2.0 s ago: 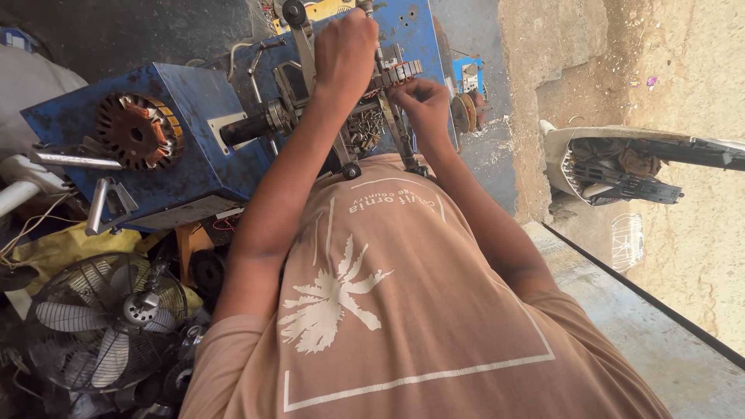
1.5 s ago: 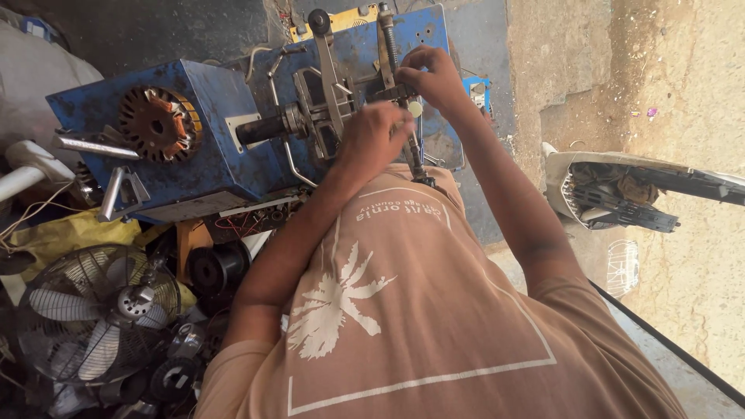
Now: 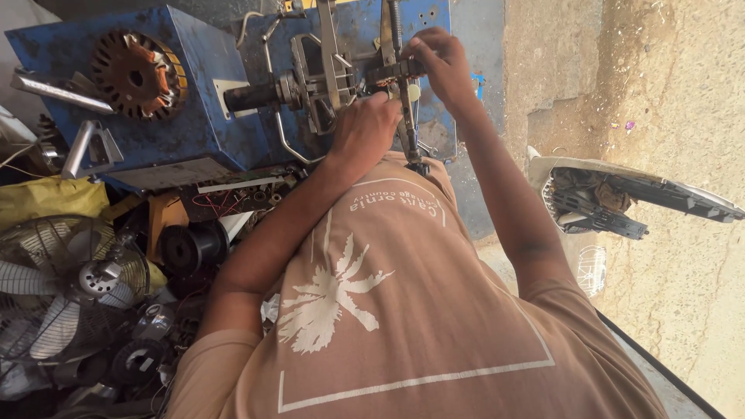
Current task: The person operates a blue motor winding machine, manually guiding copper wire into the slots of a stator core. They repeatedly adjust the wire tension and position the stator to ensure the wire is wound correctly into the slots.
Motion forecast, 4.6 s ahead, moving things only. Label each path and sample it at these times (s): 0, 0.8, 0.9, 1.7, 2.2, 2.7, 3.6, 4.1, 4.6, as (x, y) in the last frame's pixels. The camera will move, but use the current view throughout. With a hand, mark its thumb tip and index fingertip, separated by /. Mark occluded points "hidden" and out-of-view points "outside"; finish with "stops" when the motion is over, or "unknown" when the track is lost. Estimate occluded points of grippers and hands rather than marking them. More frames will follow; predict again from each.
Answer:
thin copper wire: (398, 81) (390, 45) (391, 46) (405, 74) (394, 79) (403, 87) (406, 42) (402, 81) (414, 57)
left hand: (398, 114)/(392, 115) outside (384, 10)/(376, 11) (406, 119)/(407, 95) (396, 126)/(396, 112) (394, 100)/(392, 100) (405, 49)/(390, 50) (404, 130)/(398, 121) (414, 37)/(405, 41)
right hand: (414, 45)/(409, 51) (415, 74)/(420, 68) (413, 64)/(412, 59) (398, 52)/(404, 56) (398, 44)/(408, 52) (407, 99)/(409, 88) (419, 39)/(407, 56) (409, 47)/(414, 42) (415, 84)/(412, 82)

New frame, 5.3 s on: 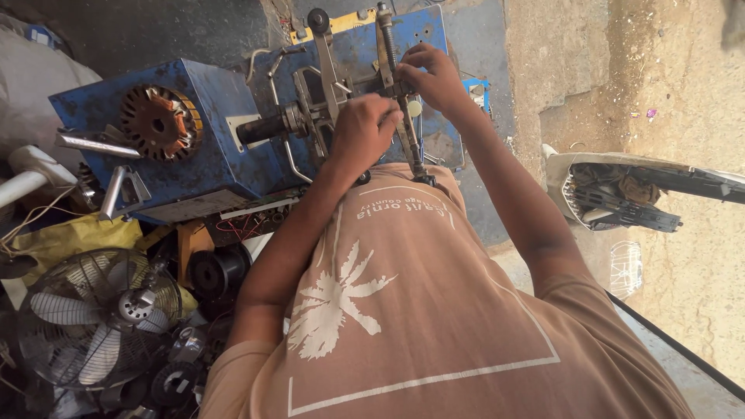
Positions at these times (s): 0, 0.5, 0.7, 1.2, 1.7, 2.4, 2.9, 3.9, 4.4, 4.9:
thin copper wire: (399, 94) (405, 115) (404, 91) (392, 68) (397, 94) (400, 110) (407, 104) (371, 113) (365, 107) (358, 116)
left hand: (398, 113)/(394, 106) (404, 117)/(393, 121) (404, 70)/(393, 73) (384, 50)/(372, 53) (400, 142)/(397, 118) (390, 163)/(392, 149) (416, 172)/(418, 160) (412, 185)/(413, 183) (391, 175)/(392, 175) (384, 179)/(384, 177)
right hand: (401, 68)/(399, 69) (408, 122)/(411, 114) (407, 112)/(405, 111) (406, 71)/(402, 76) (400, 61)/(404, 70) (401, 50)/(402, 49) (390, 50)/(394, 50) (320, 51)/(313, 39) (341, 59)/(342, 51) (330, 82)/(328, 71)

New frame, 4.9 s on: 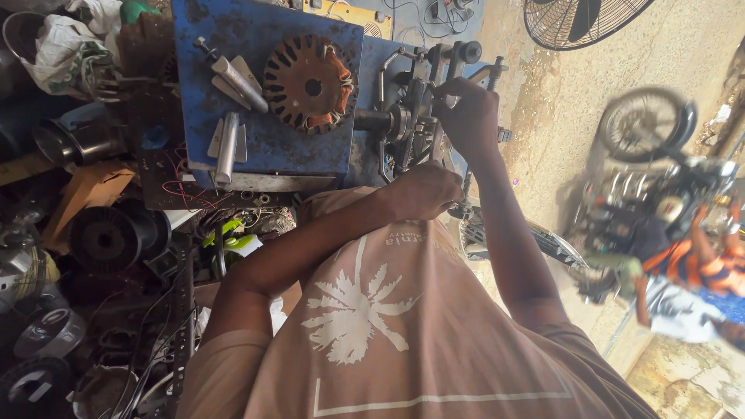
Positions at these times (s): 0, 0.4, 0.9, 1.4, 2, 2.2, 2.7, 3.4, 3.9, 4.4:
thin copper wire: (449, 142) (454, 151) (448, 86) (452, 74) (466, 70) (465, 72) (453, 63) (466, 83) (444, 124) (459, 144)
left hand: (451, 204)/(448, 202) (437, 198)/(442, 195) (436, 83)/(430, 63) (455, 50)/(453, 36) (473, 60)/(470, 54) (472, 64)/(469, 59) (448, 57)/(448, 51) (462, 73)/(463, 66) (425, 124)/(420, 112) (453, 135)/(452, 128)
right hand: (436, 101)/(439, 91) (464, 104)/(467, 103) (463, 93)/(487, 62) (459, 95)/(469, 69) (457, 85)/(459, 74) (457, 84)/(457, 72) (456, 74)/(452, 70) (469, 92)/(468, 90) (473, 135)/(478, 115) (455, 170)/(464, 152)

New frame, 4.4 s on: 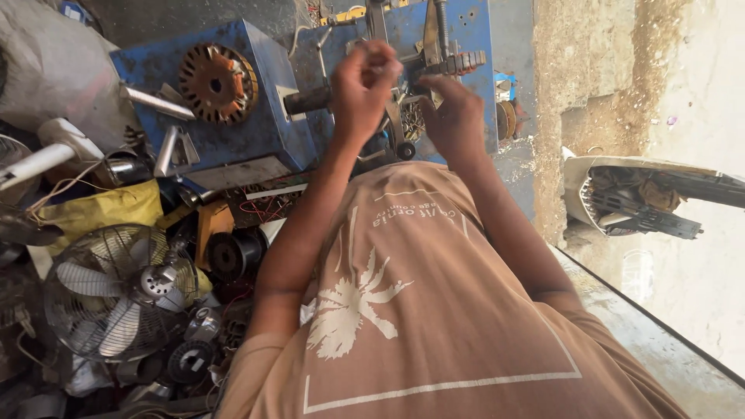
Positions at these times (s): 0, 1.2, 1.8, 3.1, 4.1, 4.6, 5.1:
thin copper wire: (407, 77) (421, 182) (449, 172) (406, 156) (412, 154) (401, 168) (397, 173)
left hand: (394, 68)/(391, 60) (422, 205)/(413, 204) (467, 228)/(464, 230) (427, 214)/(422, 217) (371, 158)/(361, 151) (364, 148)/(362, 135) (353, 146)/(345, 128)
right hand: (418, 107)/(418, 84) (417, 169)/(408, 156) (418, 152)/(418, 148) (383, 130)/(389, 111) (454, 151)/(453, 153) (440, 196)/(437, 195) (447, 217)/(439, 214)

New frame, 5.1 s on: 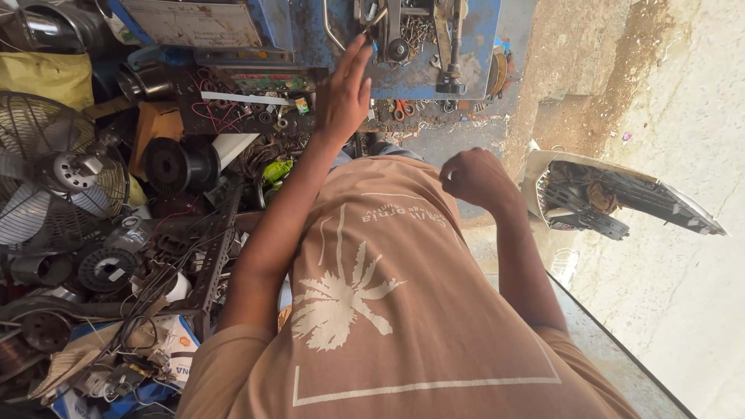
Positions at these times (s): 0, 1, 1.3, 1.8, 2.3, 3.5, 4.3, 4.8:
thin copper wire: (407, 122) (462, 108) (441, 95) (415, 106) (438, 92) (432, 118) (441, 121) (417, 137)
left hand: (366, 79)/(364, 53) (400, 129)/(403, 117) (399, 113)/(391, 112) (406, 99)/(396, 99) (405, 102)/(405, 91) (432, 107)/(432, 108) (438, 106)/(435, 106) (404, 121)/(399, 119)
right hand: (449, 182)/(442, 176) (506, 112)/(503, 113) (489, 97)/(486, 92) (426, 123)/(424, 113) (470, 97)/(472, 89) (440, 139)/(440, 130) (452, 127)/(455, 132) (431, 151)/(430, 154)

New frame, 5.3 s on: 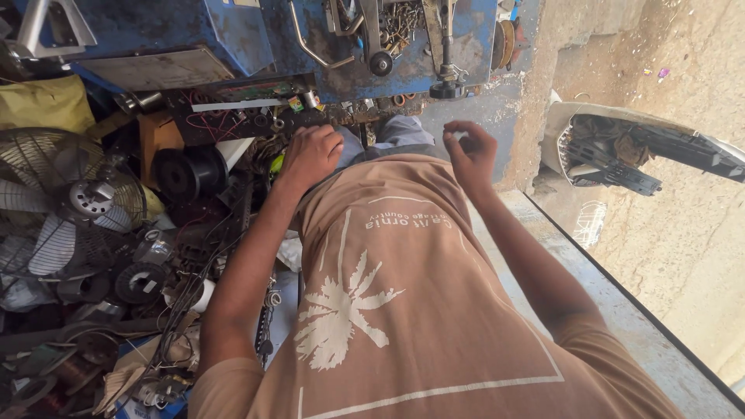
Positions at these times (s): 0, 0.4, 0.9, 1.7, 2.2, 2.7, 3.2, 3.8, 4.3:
thin copper wire: (393, 135) (371, 85) (413, 54) (433, 34) (434, 53) (439, 51) (453, 14) (434, 2) outside
left hand: (343, 146)/(338, 144) (319, 146)/(317, 138) (395, 94)/(384, 80) (424, 70)/(424, 50) (433, 80)/(435, 46) (428, 76)/(425, 68) outside outside outside
right hand: (446, 131)/(446, 122) (425, 48)/(420, 29) (443, 47)/(428, 26) (432, 39)/(432, 35) (440, 59)/(436, 66) (446, 59)/(450, 40) (446, 43)/(443, 47) (437, 42)/(446, 37) (476, 7)/outside

